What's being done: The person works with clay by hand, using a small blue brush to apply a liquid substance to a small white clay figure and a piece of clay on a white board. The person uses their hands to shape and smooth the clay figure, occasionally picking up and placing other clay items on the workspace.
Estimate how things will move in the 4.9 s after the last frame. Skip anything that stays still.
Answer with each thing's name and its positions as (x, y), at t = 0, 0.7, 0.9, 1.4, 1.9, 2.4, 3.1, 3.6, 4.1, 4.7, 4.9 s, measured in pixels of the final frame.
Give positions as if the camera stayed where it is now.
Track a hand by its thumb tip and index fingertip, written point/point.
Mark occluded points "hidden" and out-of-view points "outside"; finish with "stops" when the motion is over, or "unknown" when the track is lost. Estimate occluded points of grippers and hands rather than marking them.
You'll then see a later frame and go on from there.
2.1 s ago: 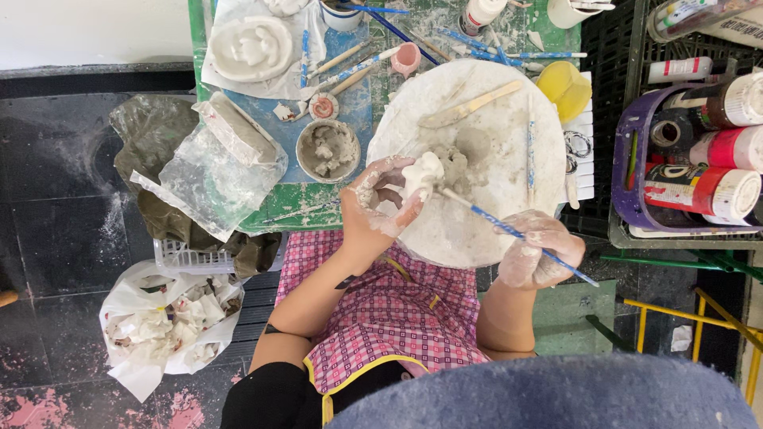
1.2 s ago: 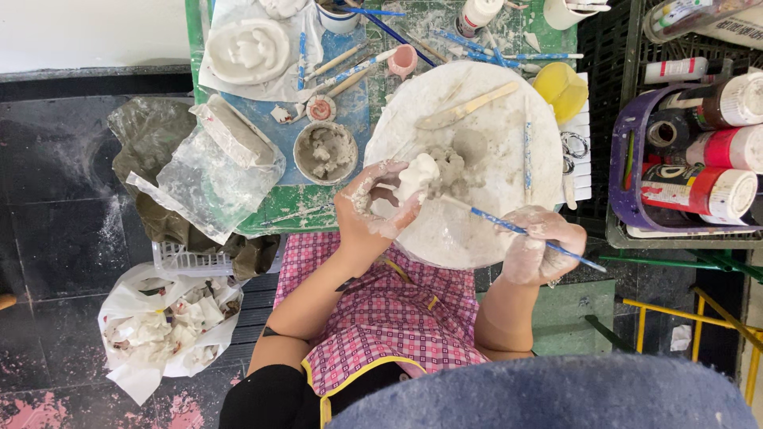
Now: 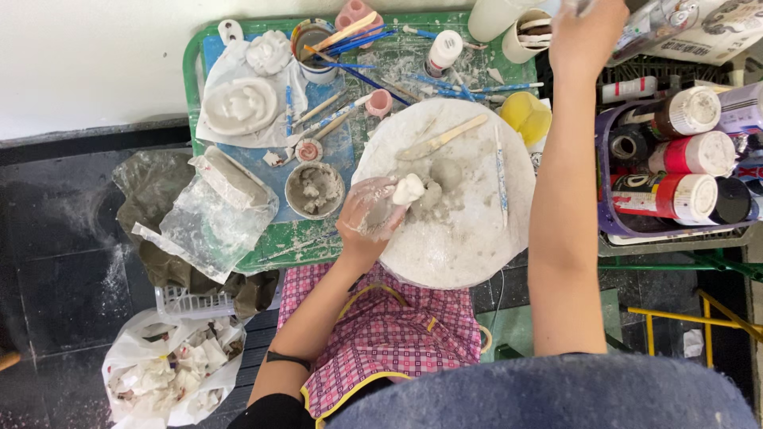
small white clay figure: (408, 189) (413, 188) (412, 187) (412, 187) (413, 187) (414, 187) (414, 187) (414, 187) (414, 187) (390, 186) (364, 175)
thin blue paintbrush: (582, 6) (501, 233) (491, 230) (499, 230) (500, 231) (491, 236) (493, 241) (497, 241) (488, 245) (511, 252) (531, 244)
left hand: (404, 205)/(390, 188) (408, 202)/(396, 187) (408, 203)/(396, 187) (407, 203)/(394, 188) (409, 203)/(394, 188) (407, 203)/(394, 188) (409, 203)/(396, 189) (409, 202)/(395, 188) (409, 203)/(396, 187) (389, 202)/(371, 182) (359, 190)/(354, 173)
right hand: outside (521, 251)/(522, 237) (510, 244)/(514, 232) (526, 245)/(528, 237) (527, 245)/(529, 238) (506, 248)/(506, 239) (512, 256)/(515, 244) (515, 258)/(521, 244) (501, 259)/(501, 248) (520, 268)/(529, 256) (559, 255)/(557, 243)

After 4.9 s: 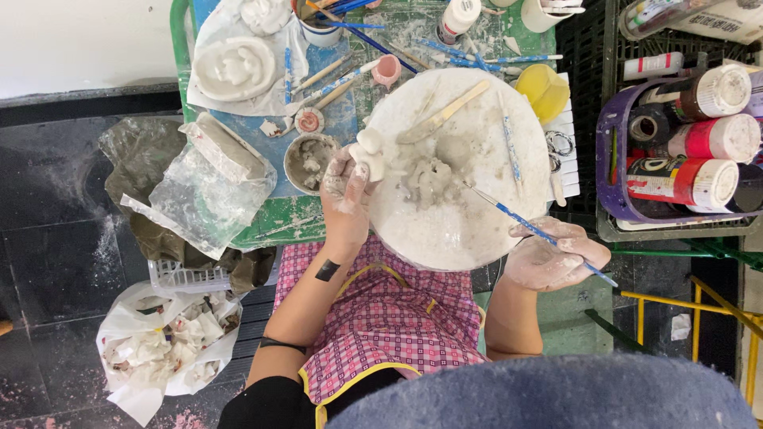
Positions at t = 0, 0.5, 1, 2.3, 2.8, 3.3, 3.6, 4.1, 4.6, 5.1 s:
small white clay figure: (368, 154) (371, 167) (377, 168) (392, 185) (402, 186) (409, 189) (410, 190) (407, 179) (408, 165) (407, 160)
thin blue paintbrush: (544, 236) (536, 233) (529, 231) (502, 229) (499, 238) (496, 232) (497, 230) (572, 207) (551, 205) (529, 202)
left hand: (362, 170)/(357, 151) (358, 175)/(368, 155) (360, 174)/(378, 167) (402, 207)/(374, 186) (404, 202)/(383, 192) (406, 205)/(387, 198) (407, 206)/(389, 197) (406, 198)/(387, 183) (413, 185)/(388, 170) (411, 181)/(389, 164)
right hand: (574, 249)/(571, 235) (567, 247)/(563, 234) (562, 248)/(556, 233) (533, 238)/(535, 226) (527, 251)/(532, 239) (521, 243)/(529, 232) (524, 241)/(531, 229) (604, 201)/(604, 198) unknown

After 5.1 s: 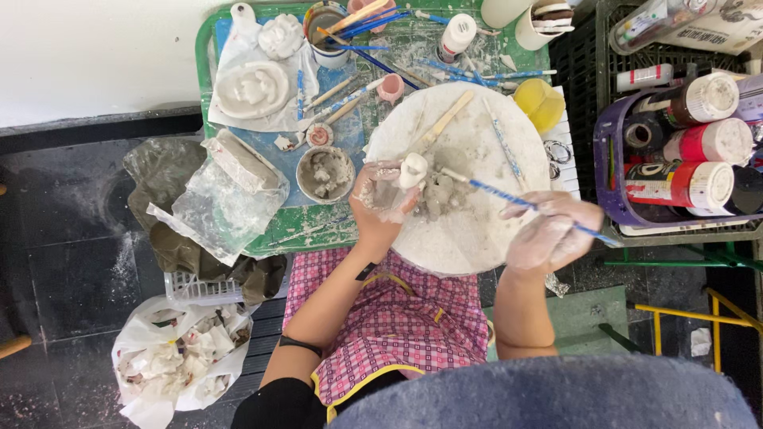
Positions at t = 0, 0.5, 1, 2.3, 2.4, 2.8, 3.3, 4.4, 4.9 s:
thin blue paintbrush: (529, 205) (499, 207) (526, 220) (615, 6) outside (555, 194) (495, 223) (555, 238) (546, 239)
right hand: (564, 215)/(556, 202) (531, 218)/(523, 208) (562, 233)/(553, 222) unknown

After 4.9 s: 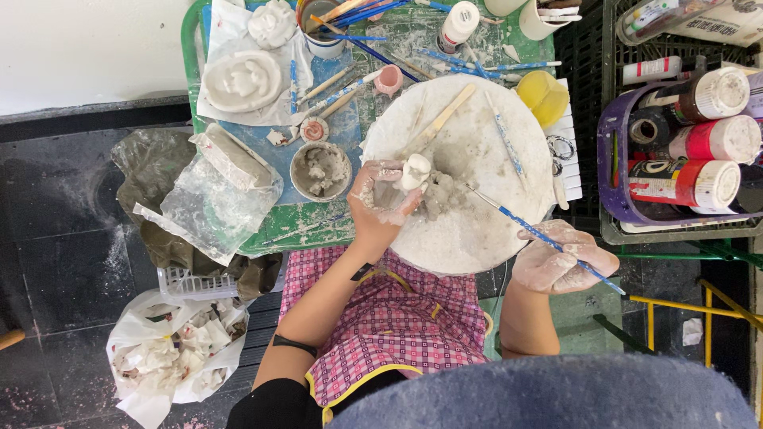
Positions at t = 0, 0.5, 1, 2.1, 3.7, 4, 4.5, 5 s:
small white clay figure: (415, 172) (414, 171) (396, 168) (401, 172) (395, 171) stops
thin blue paintbrush: (546, 240) (540, 243) (530, 215) (494, 215) outside (633, 109) (479, 211) (534, 229)
left hand: (421, 191)/(398, 176) (418, 192)/(396, 174) (388, 181)/(388, 157) (387, 180)/(393, 161) (375, 176)/(391, 160) stops
right hand: (563, 252)/(577, 244) (558, 252)/(571, 246) (563, 226)/(566, 221) (507, 221)/(522, 215) outside (624, 98)/(620, 97) (495, 219)/(500, 213) (561, 244)/(565, 231)

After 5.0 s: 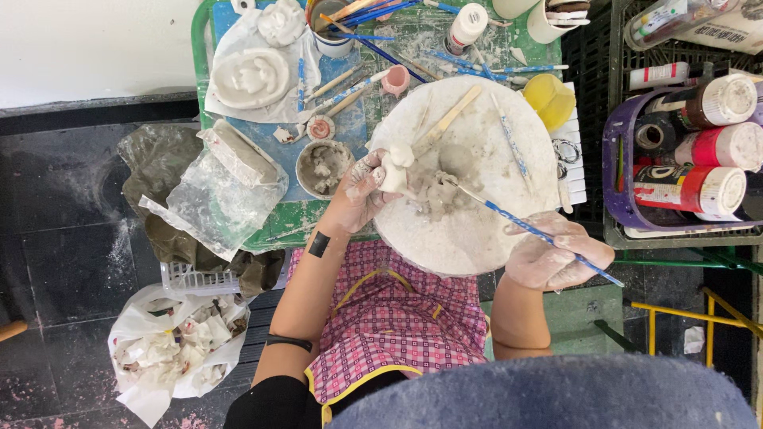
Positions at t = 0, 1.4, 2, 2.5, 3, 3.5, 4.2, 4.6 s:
small white clay figure: (396, 168) (404, 173) (402, 168) (404, 184) (410, 191) (412, 193) stops
thin blue paintbrush: (536, 232) (517, 229) (526, 225) (525, 233) (523, 243) (514, 247) (495, 245) (495, 247)
left hand: (375, 173)/(391, 158) (396, 185)/(396, 163) (399, 190)/(381, 171) (395, 199)/(379, 188) (398, 206)/(386, 191) (403, 208)/(389, 194) (405, 212)/(396, 196) (406, 212)/(398, 195)
right hand: (563, 249)/(567, 235) (536, 243)/(546, 232) (552, 240)/(557, 227) (553, 247)/(554, 234) (554, 257)/(556, 244) (544, 260)/(544, 247) (520, 258)/(525, 245) (518, 259)/(524, 247)

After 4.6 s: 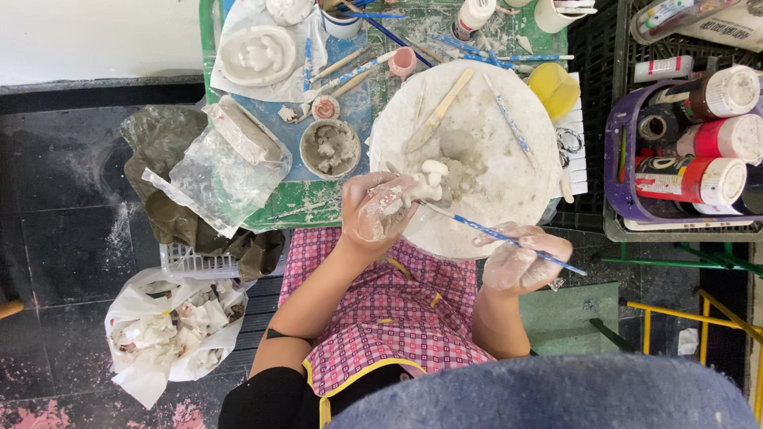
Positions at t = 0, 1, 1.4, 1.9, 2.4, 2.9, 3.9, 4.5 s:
small white clay figure: (427, 181) (411, 174) (411, 177) (412, 180) (409, 181) (396, 161) (386, 161) (389, 164)
thin blue paintbrush: (503, 237) (529, 240) (508, 258) (481, 255) (509, 260) (560, 232) (522, 222) (453, 247)
left hand: (414, 199)/(408, 180) (414, 192)/(365, 164) (412, 200)/(365, 168) (413, 202)/(366, 172) (411, 203)/(363, 169) (376, 167)/(402, 150) (365, 156)/(416, 154) (369, 163)/(406, 165)
right hand: (527, 249)/(532, 237) (560, 248)/(563, 237) (519, 268)/(530, 258) (493, 263)/(507, 257) (526, 274)/(534, 260) (589, 249)/(587, 237) (548, 229)/(544, 225) (463, 261)/(459, 256)

